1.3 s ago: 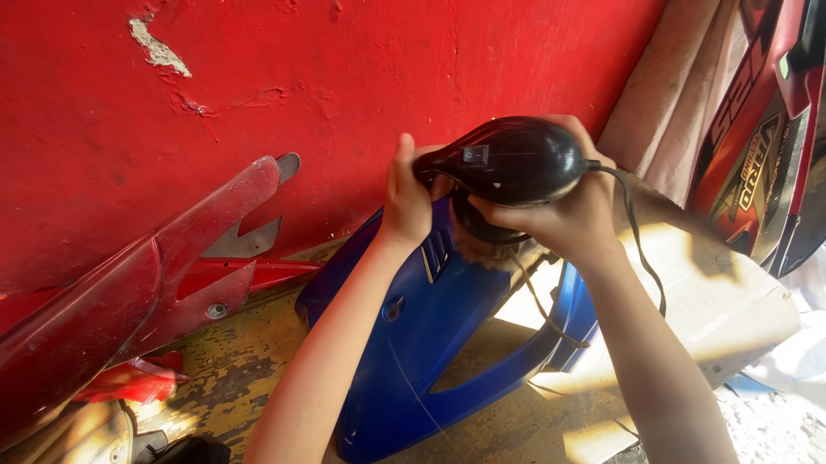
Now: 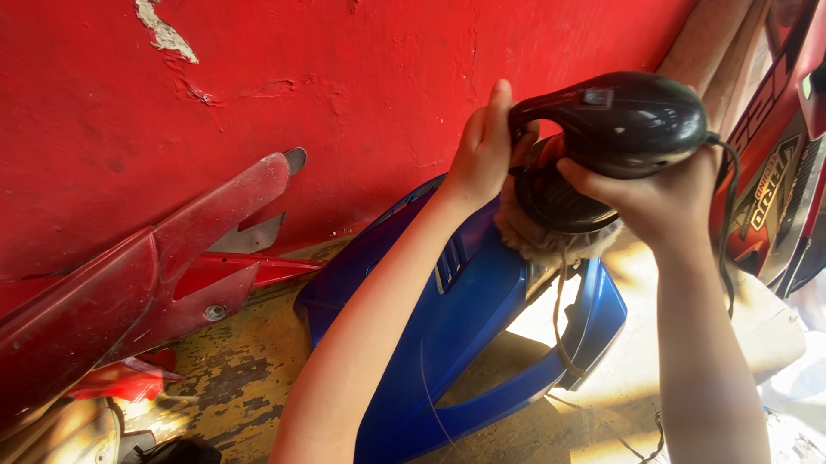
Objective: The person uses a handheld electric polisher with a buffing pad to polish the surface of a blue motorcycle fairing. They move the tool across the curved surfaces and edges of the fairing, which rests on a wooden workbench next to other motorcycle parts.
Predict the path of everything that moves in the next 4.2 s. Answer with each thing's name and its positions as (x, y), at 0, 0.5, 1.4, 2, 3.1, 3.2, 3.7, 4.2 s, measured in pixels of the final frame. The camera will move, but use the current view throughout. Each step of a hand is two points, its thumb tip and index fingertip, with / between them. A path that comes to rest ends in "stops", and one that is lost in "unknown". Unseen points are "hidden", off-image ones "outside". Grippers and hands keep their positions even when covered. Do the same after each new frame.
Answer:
black electric polisher with buffing pad: (596, 152) (566, 124) (523, 113) (489, 135) (438, 165) (420, 171) (415, 188) (424, 193)
left hand: (497, 84)/(526, 143) (476, 58)/(510, 109) (440, 64)/(475, 107) (404, 86)/(445, 128) (357, 124)/(396, 163) (342, 134)/(378, 174) (337, 152)/(374, 188) (335, 156)/(373, 195)
right hand: (570, 169)/(608, 116) (545, 136)/(578, 86) (493, 124)/(522, 78) (451, 149)/(481, 100) (399, 185)/(430, 124) (385, 189)/(421, 127) (375, 213)/(406, 148) (380, 223)/(415, 157)

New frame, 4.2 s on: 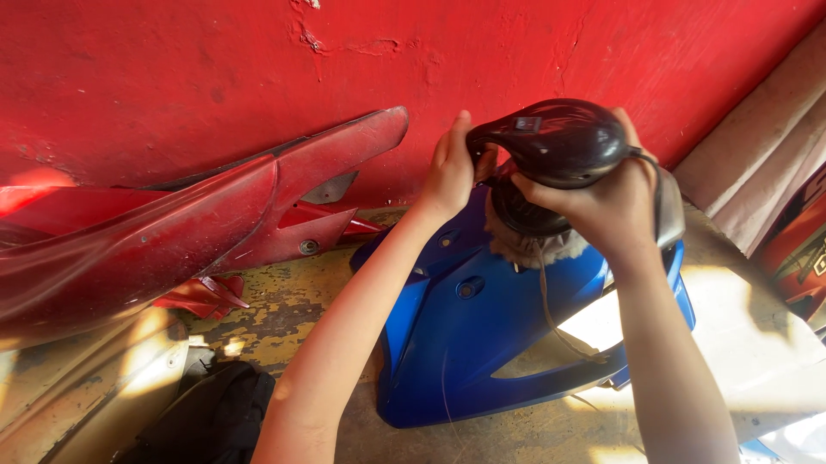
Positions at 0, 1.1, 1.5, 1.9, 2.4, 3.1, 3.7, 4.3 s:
black electric polisher with buffing pad: (552, 165) (527, 211) (516, 235) (503, 259) (489, 261) (445, 256) (430, 261) (419, 284)
left hand: (460, 115)/(485, 161) (431, 160)/(473, 198) (423, 179)/(463, 225) (412, 200)/(458, 232) (403, 207)/(450, 222) (365, 207)/(409, 240) (347, 212)/(395, 240) (336, 240)/(382, 245)
right hand: (516, 184)/(567, 126) (491, 236)/(540, 173) (487, 264)/(531, 193) (474, 283)/(519, 221) (459, 289)/(512, 228) (419, 284)/(454, 223) (404, 290)/(435, 228) (390, 315)/(415, 253)

